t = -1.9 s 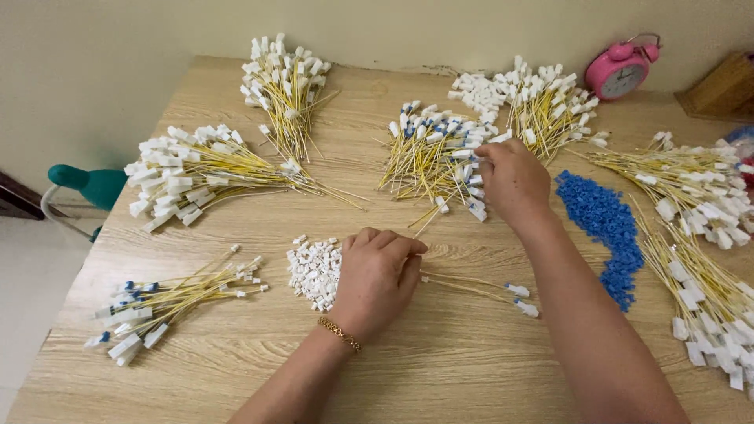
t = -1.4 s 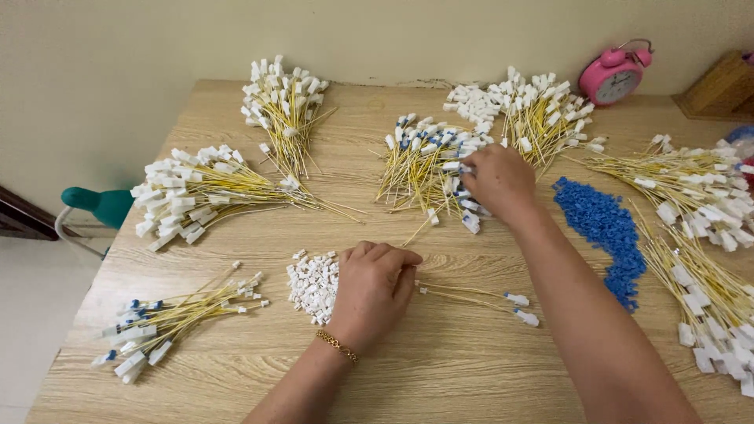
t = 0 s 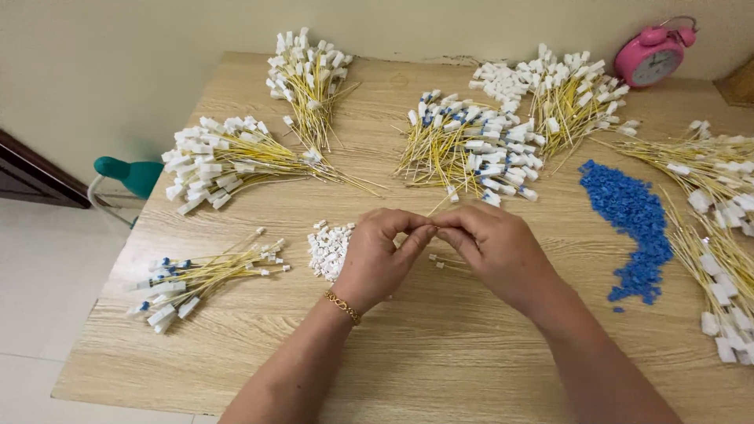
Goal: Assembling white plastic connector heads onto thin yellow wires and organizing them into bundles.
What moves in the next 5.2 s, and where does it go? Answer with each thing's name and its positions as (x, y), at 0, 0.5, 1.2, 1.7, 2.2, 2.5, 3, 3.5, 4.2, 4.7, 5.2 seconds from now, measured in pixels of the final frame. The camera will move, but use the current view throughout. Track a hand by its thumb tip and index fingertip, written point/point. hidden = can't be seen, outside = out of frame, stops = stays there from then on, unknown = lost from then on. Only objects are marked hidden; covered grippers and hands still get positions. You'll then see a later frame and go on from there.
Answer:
left hand: (432, 232)/(429, 227) (425, 228)/(431, 219) (426, 224)/(422, 223) (404, 239)/(397, 231) (401, 246)/(392, 240) (392, 232)/(384, 237) (416, 223)/(424, 216) (428, 229)/(434, 226) (417, 218)/(429, 214) (416, 222)/(427, 216) (419, 227)/(427, 220)
right hand: (443, 237)/(442, 220) (448, 227)/(447, 222) (443, 231)/(443, 222) (446, 230)/(446, 227) (445, 233)/(448, 234) stops

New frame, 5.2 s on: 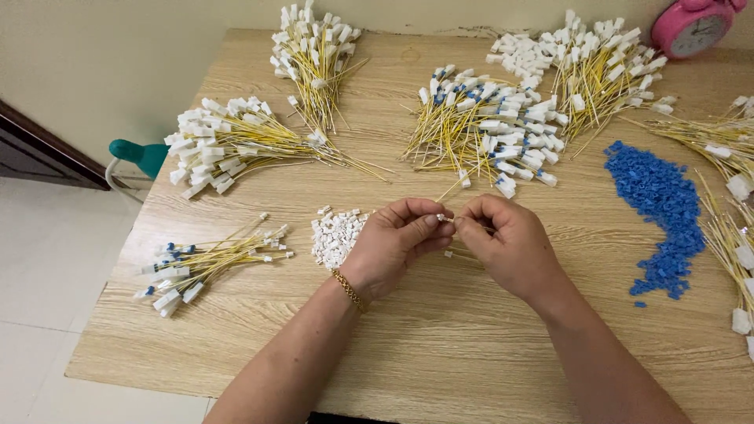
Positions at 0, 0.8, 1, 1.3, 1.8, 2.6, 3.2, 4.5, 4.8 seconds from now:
yellow wire with blue and white plug: (489, 228) (487, 229) (486, 230) (485, 231) (510, 264) (510, 264) (510, 264) hidden hidden
yellow wire with blue and white plug: hidden hidden hidden hidden hidden (502, 187) (504, 215) (488, 229) (487, 225)
small white connector head: (441, 217) (444, 218) (445, 222) (447, 224) (458, 252) (458, 252) (458, 252) hidden hidden
left hand: (431, 216)/(439, 209) (433, 220)/(441, 213) (434, 222)/(442, 218) (436, 224)/(444, 219) (442, 245)/(452, 243) (459, 229)/(442, 178) (441, 225)/(438, 227) (435, 219)/(435, 219) (437, 221)/(439, 220)
right hand: (461, 225)/(461, 228) (461, 226)/(462, 229) (459, 228)/(461, 230) (454, 227)/(454, 230) (511, 162)/(511, 153) (531, 199)/(535, 186) (528, 219)/(538, 191) (460, 228)/(458, 225) (464, 225)/(461, 221)

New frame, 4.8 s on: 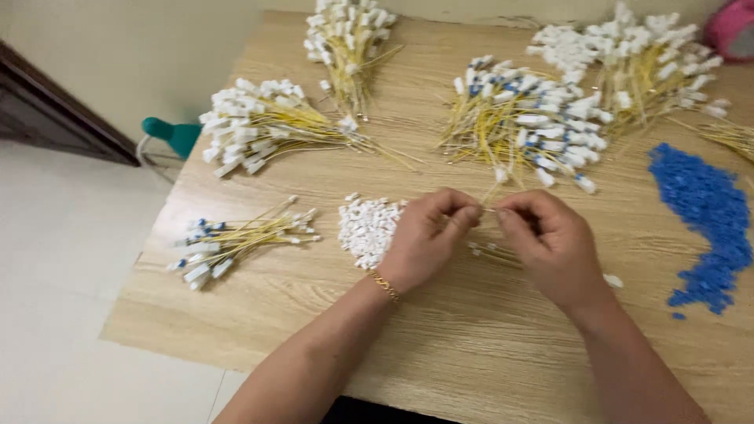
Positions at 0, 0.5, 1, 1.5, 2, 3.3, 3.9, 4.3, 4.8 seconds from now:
small white connector head: hidden hidden hidden (468, 202) (481, 215) (486, 218) stops
left hand: (474, 212)/(475, 211) (468, 208)/(466, 200) (391, 202)/(381, 199) (457, 199)/(470, 186) (468, 209)/(480, 207) (473, 216)/(486, 212) stops
right hand: (502, 218)/(499, 214) (502, 224)/(500, 219) (504, 221)/(504, 221) (501, 226)/(501, 228) (502, 225)/(500, 228) (506, 225)/(507, 229) stops

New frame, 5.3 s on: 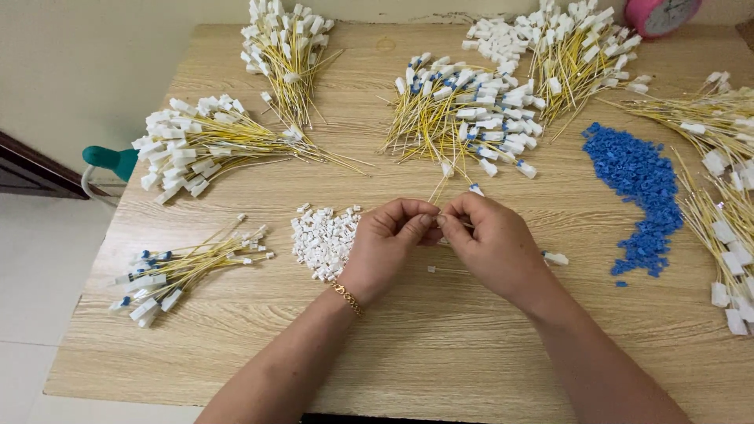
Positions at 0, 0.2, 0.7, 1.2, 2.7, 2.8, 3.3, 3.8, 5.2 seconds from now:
yellow wire with blue and white plug: (470, 226) (482, 229) (491, 248) hidden hidden hidden hidden hidden hidden
yellow wire with blue and white plug: (463, 173) (463, 173) (467, 179) (471, 229) (475, 279) (473, 280) (463, 277) (468, 228) (466, 232)
small white connector head: (437, 219) (439, 225) (444, 241) hidden hidden hidden hidden hidden hidden
left hand: (430, 219)/(437, 215) (433, 225)/(438, 221) (428, 235)/(436, 228) (475, 239)/(469, 202) (416, 277)/(423, 268) (415, 277)/(422, 270) (408, 280)/(409, 271) (380, 224)/(367, 215) (418, 224)/(424, 224)
right hand: (442, 222)/(444, 221) (460, 214)/(462, 217) (474, 200)/(489, 194) (498, 241)/(513, 229) (442, 273)/(441, 271) (441, 277)/(440, 274) (437, 278)/(434, 273) (437, 227)/(435, 228) (440, 231)/(438, 228)

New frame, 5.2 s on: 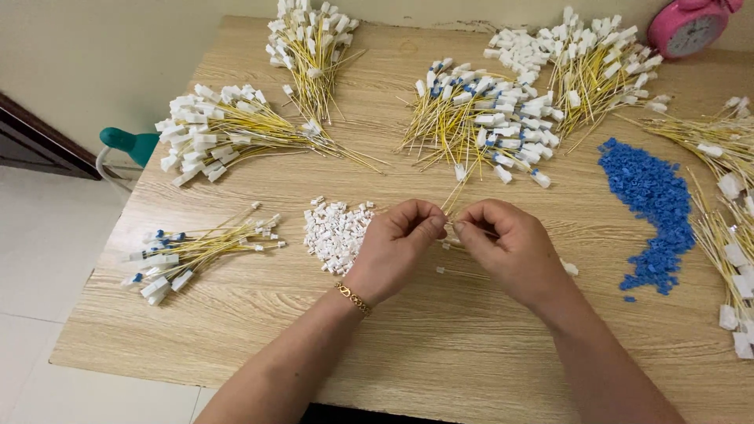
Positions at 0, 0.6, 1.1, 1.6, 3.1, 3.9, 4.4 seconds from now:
yellow wire with blue and white plug: (488, 232) (494, 232) (495, 233) (491, 232) (509, 254) hidden hidden
yellow wire with blue and white plug: hidden hidden hidden hidden (488, 160) (485, 235) (498, 228)
small white connector head: (445, 221) (444, 218) (445, 223) (448, 224) (461, 247) hidden hidden
left hand: (439, 221)/(445, 222) (439, 223)/(447, 210) (439, 227)/(447, 218) (440, 228)/(449, 219) (449, 251)/(460, 241) (487, 242)/(491, 230) (447, 223)/(445, 219)
right hand: (461, 229)/(458, 227) (469, 229)/(467, 232) (470, 231)/(467, 232) (468, 234)/(471, 230) (500, 183)/(513, 179) (520, 255)/(527, 239) (472, 233)/(475, 215)

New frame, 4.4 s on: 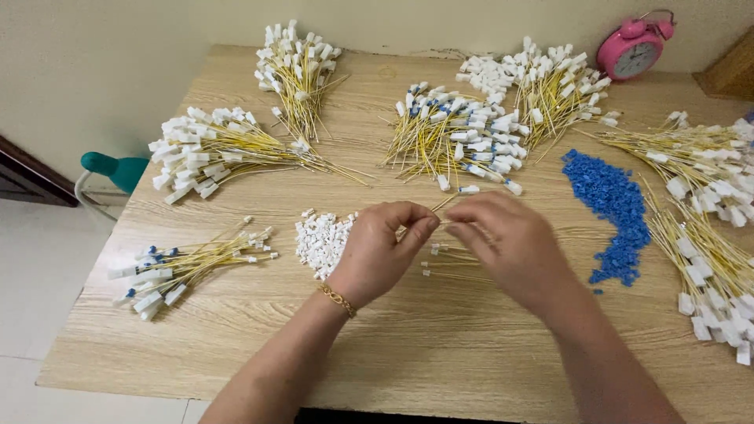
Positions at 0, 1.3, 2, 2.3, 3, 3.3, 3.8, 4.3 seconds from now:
yellow wire with blue and white plug: (477, 226) (465, 230) (472, 233) (473, 232) (474, 235) (470, 237) (467, 241) (476, 248)
small white connector head: hidden hidden hidden hidden (424, 224) (426, 228) (432, 235) (441, 240)
left hand: (431, 223)/(430, 221) (419, 223)/(419, 225) (392, 258)/(378, 244) (390, 245)/(382, 244) (415, 226)/(425, 217) (418, 230)/(427, 222) (424, 236)/(433, 228) (433, 243)/(439, 237)
right hand: (454, 231)/(455, 215) (436, 230)/(433, 225) (445, 230)/(446, 230) (447, 231)/(446, 230) (448, 233)/(447, 233) (445, 237)/(445, 238) (445, 239)/(448, 241) (459, 238)/(462, 237)

